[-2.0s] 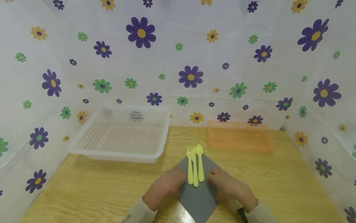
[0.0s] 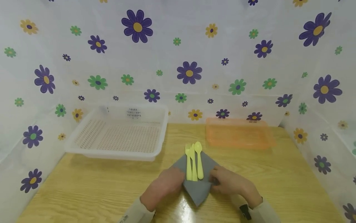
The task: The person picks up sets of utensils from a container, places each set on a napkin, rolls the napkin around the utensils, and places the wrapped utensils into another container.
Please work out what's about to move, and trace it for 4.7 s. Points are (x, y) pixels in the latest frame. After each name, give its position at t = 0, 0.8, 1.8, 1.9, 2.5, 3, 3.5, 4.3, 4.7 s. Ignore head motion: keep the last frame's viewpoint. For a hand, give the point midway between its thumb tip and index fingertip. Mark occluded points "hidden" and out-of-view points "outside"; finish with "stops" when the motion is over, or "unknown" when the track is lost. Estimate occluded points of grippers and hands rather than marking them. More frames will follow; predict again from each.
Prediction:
gray cloth napkin: (198, 178) (197, 172) stops
left hand: (173, 177) (173, 174) (173, 168) (173, 168) (172, 170) (174, 166) (175, 166) (180, 173) (180, 173)
right hand: (204, 181) (205, 175) (208, 172) (207, 171) (206, 170) (205, 171) (202, 165) (199, 169) (198, 168)

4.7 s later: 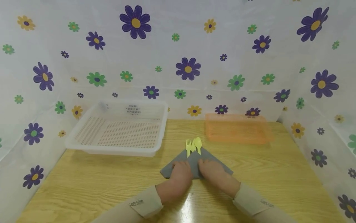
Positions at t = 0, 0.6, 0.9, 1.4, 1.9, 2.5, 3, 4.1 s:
left hand: (180, 168) (180, 170) (179, 168) (179, 169) (183, 162) (189, 163) stops
right hand: (198, 164) (197, 165) (196, 165) (195, 165) (195, 165) (205, 167) (215, 168) (211, 163)

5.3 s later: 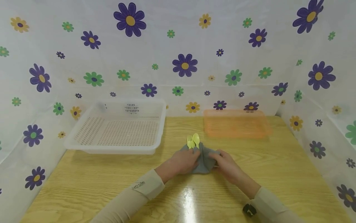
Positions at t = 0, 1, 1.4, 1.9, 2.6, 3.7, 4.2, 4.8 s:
gray cloth napkin: (199, 161) (198, 160) (197, 161) (195, 161) (193, 158) (189, 160) stops
left hand: (191, 155) (191, 157) (192, 158) (190, 160) (186, 162) (186, 162) (180, 159) (177, 161)
right hand: (202, 153) (199, 163) (195, 157) (189, 158) (184, 156) (184, 164) stops

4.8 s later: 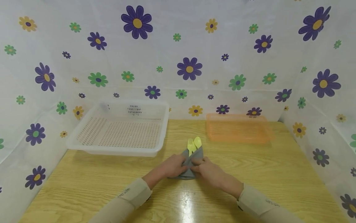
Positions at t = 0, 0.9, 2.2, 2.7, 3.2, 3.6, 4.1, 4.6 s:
left hand: (179, 164) (178, 162) (180, 170) (181, 172) stops

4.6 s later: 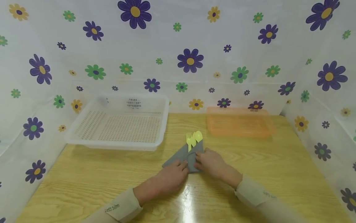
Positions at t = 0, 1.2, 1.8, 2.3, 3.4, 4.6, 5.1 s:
left hand: (180, 169) (170, 166) (167, 161) (173, 157) (176, 165) (181, 161) (180, 160)

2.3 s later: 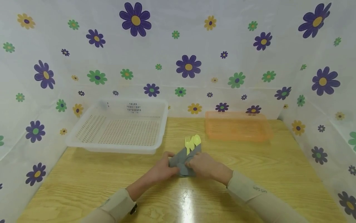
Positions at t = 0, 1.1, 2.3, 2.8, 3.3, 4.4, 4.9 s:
gray cloth napkin: (184, 162) (185, 161) (186, 160) (186, 160) (190, 161) (194, 160) (196, 160)
left hand: (171, 160) (174, 168) (179, 164) (178, 163) (181, 168) (185, 172) (185, 174)

